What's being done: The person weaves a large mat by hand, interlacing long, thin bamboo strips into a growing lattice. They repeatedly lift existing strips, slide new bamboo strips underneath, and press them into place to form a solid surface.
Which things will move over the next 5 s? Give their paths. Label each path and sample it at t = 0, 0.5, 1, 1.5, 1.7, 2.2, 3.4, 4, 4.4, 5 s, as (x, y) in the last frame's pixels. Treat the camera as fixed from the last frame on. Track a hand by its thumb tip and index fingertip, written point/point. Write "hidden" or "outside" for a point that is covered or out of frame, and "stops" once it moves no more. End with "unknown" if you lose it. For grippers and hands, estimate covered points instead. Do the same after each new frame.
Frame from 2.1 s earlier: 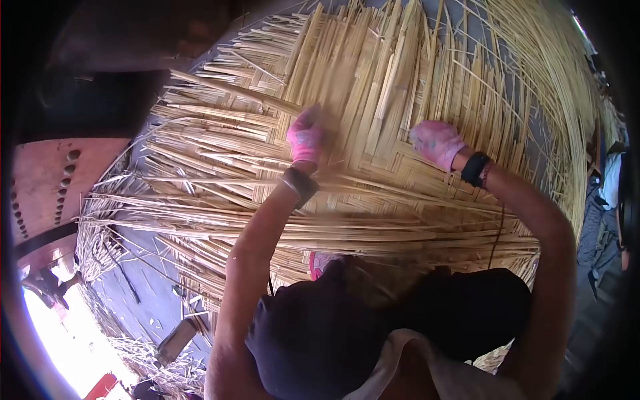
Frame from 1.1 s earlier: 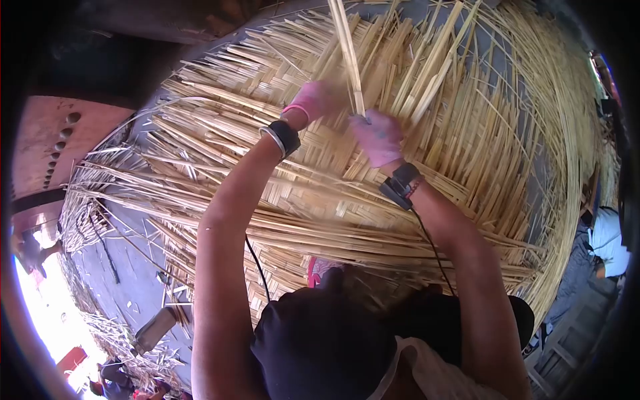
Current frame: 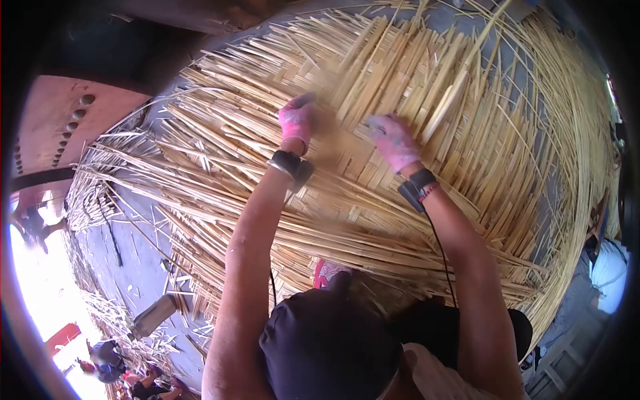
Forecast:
flat bamboo weft strip: (300, 100) (275, 93) (296, 103) stops
left hand: (313, 102)/(313, 93) (296, 93)/(296, 86) (308, 118)/(309, 109) (386, 156)/(392, 132) (388, 166)/(397, 139) (370, 160)/(373, 127) (367, 161)/(371, 130) (362, 159)/(369, 133) (384, 228)/(395, 209) (398, 212)/(406, 206)
right hand: (374, 129)/(372, 122) (375, 143)/(369, 133) (374, 158)/(368, 151) (463, 205)/(469, 197) (459, 196)/(462, 194) (452, 197)/(459, 197) (448, 183)/(450, 184) (460, 204)/(462, 192) (461, 283)/(460, 275) (474, 339)/(470, 339)

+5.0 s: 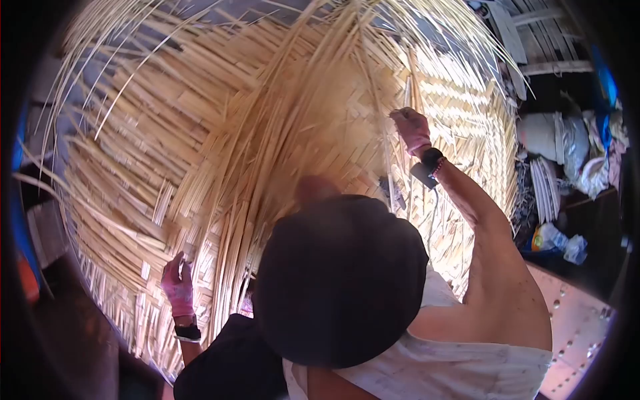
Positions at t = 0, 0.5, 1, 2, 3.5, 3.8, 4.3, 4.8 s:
flat bamboo weft strip: hidden (416, 100) (418, 110) (182, 229) (155, 249) (157, 248) (160, 249) (150, 250)
left hand: (185, 264)/(181, 254) (194, 243)/(194, 230) (203, 243)/(202, 232) (172, 233)/(177, 229) (146, 255)/(142, 245) (143, 260)/(144, 259) (165, 243)/(168, 238) (161, 246)/(162, 241)
right hand: (392, 115)/(392, 117) (415, 143)/(420, 144) (420, 157)/(422, 156) (215, 207)/(214, 201) (198, 230)/(205, 231) (210, 223)/(215, 218) (202, 219)/(196, 213) (199, 233)/(203, 226)

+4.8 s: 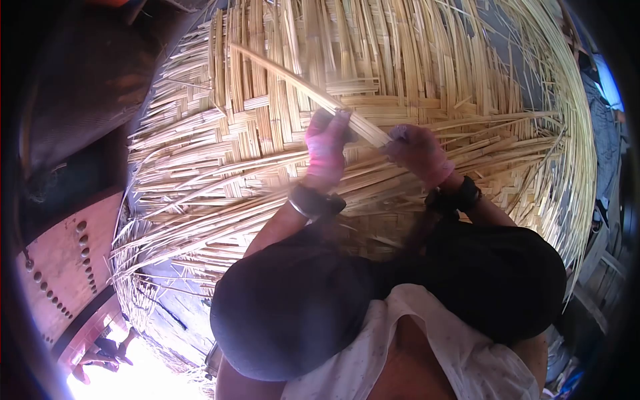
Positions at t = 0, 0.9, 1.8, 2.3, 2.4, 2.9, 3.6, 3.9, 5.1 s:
flat bamboo weft strip: (325, 100) (410, 71) (455, 102) (437, 95) (434, 93) (423, 85) (469, 107) (449, 96) (414, 89)
wide pale bamboo strip: (316, 45) (316, 45) (316, 45) (311, 34) (310, 32) (290, 39) (317, 45) (317, 45) hidden
left hand: (345, 112)/(346, 109) (390, 152)/(393, 151) (359, 127)/(361, 120) (322, 60)/(319, 57) (318, 61)/(319, 60) (303, 65)/(308, 61) (350, 94)/(357, 76) (346, 93)/(347, 74) (326, 64)/(315, 56)
right hand: (386, 146)/(391, 145) (394, 119)/(384, 118) (395, 116)/(399, 110) (390, 87)/(397, 88) (386, 85)/(392, 85) (386, 76)/(393, 80) (439, 99)/(440, 102) (419, 88)/(423, 91) (382, 90)/(389, 86)

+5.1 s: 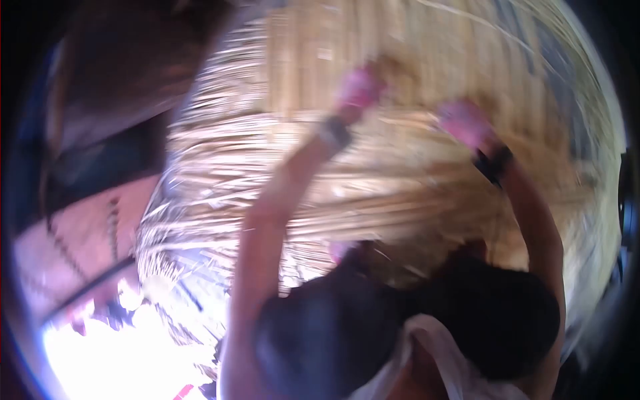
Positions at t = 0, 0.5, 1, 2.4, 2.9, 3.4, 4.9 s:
flat bamboo weft strip: (470, 128) hidden hidden (503, 140) (496, 115) (510, 98) (521, 124)
wide pale bamboo strip: hidden (378, 27) (381, 33) (369, 45) stops
split bamboo strip bunch: hidden hidden hidden hidden (466, 68) (465, 58) (474, 47)
left hand: (384, 86)/(373, 75) (379, 85)/(372, 80) (378, 88)/(373, 82) (425, 117)/(416, 107) (426, 118)/(417, 116) (426, 112)/(417, 115) (424, 125)/(415, 120)
right hand: (438, 125)/(445, 121) (454, 112)/(458, 111) (444, 111)/(447, 117) (455, 131)/(470, 128) (469, 111)/(474, 107) (455, 102)/(460, 103) (446, 93)/(452, 100)

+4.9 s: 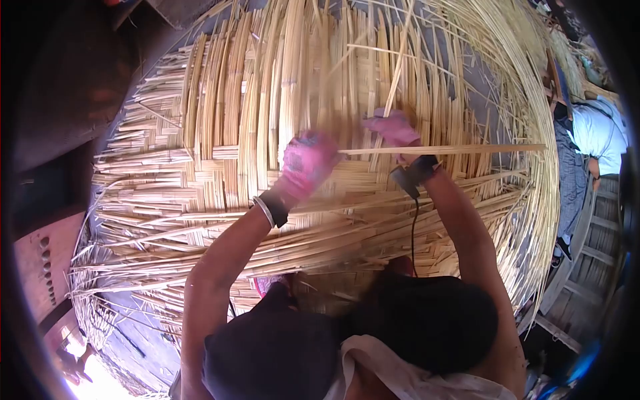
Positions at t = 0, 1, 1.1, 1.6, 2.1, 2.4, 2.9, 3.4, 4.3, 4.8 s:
flat bamboo weft strip: (440, 149) (446, 101) (449, 105) (481, 118) (475, 125) (421, 158) (415, 163) (418, 166) (446, 157) (466, 178)
split bamboo strip bunch: (396, 78) (431, 64) (449, 66) (476, 121) (461, 135) (401, 71) (378, 87) stops
left hand: (340, 158)/(331, 154) (336, 153)/(331, 149) (334, 153)/(329, 148) (330, 154)/(325, 146) (342, 150)/(334, 150) (347, 151)/(334, 153) (345, 172)/(334, 147) (344, 187)/(338, 148) (412, 166)/(405, 160) (411, 171)/(405, 161)
right hand: (364, 124)/(370, 130) (404, 79)/(395, 60) (422, 73)/(413, 53) (523, 108)/(520, 92) (524, 111)/(512, 89) (424, 86)/(422, 71) (388, 159)/(402, 158) (389, 161)/(405, 161) (440, 187)/(444, 181) (481, 172)/(483, 172)

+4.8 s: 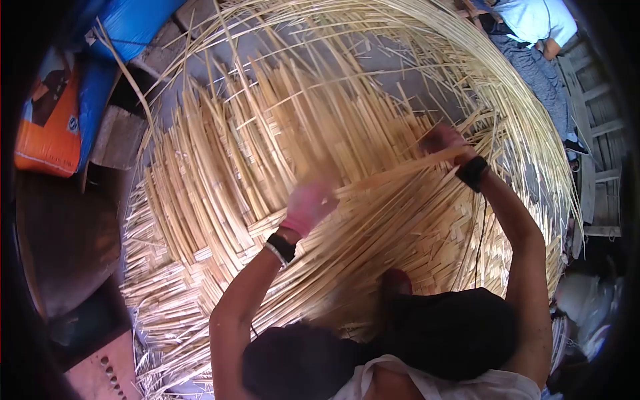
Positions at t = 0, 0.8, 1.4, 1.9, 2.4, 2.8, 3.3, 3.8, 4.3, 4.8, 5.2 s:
flat bamboo weft strip: (400, 171) (397, 166) (386, 151) hidden hidden hidden hidden hidden hidden (400, 161) (385, 158)
split bamboo strip bunch: (259, 155) (259, 155) (259, 155) (259, 155) (259, 155) (259, 155) (337, 144) (327, 131) (359, 103) (330, 149) (330, 149)
bunch of long thin bamboo strips: hidden hidden (303, 129) (304, 140) (305, 132) (308, 131) (312, 130) (300, 133) (282, 126) (307, 115) (301, 133)
left hand: (339, 200)/(330, 193) (338, 201)/(331, 202) (335, 191)/(332, 192) (322, 186)/(315, 201) (327, 189)/(318, 204) (328, 191)/(322, 199) (325, 193)/(320, 196) (323, 192)/(317, 201) (318, 188)/(316, 195) (328, 193)/(327, 185) (322, 190)/(321, 179)
right hand: (421, 151)/(426, 148) (420, 67)/(420, 70) (413, 61)/(414, 66) (365, 147)/(358, 141) (334, 152)/(336, 142) (335, 167)/(333, 161) (342, 176)/(348, 172) (328, 173)/(331, 165) (340, 159)/(331, 147) (360, 165)/(360, 157) (363, 167)/(369, 160)

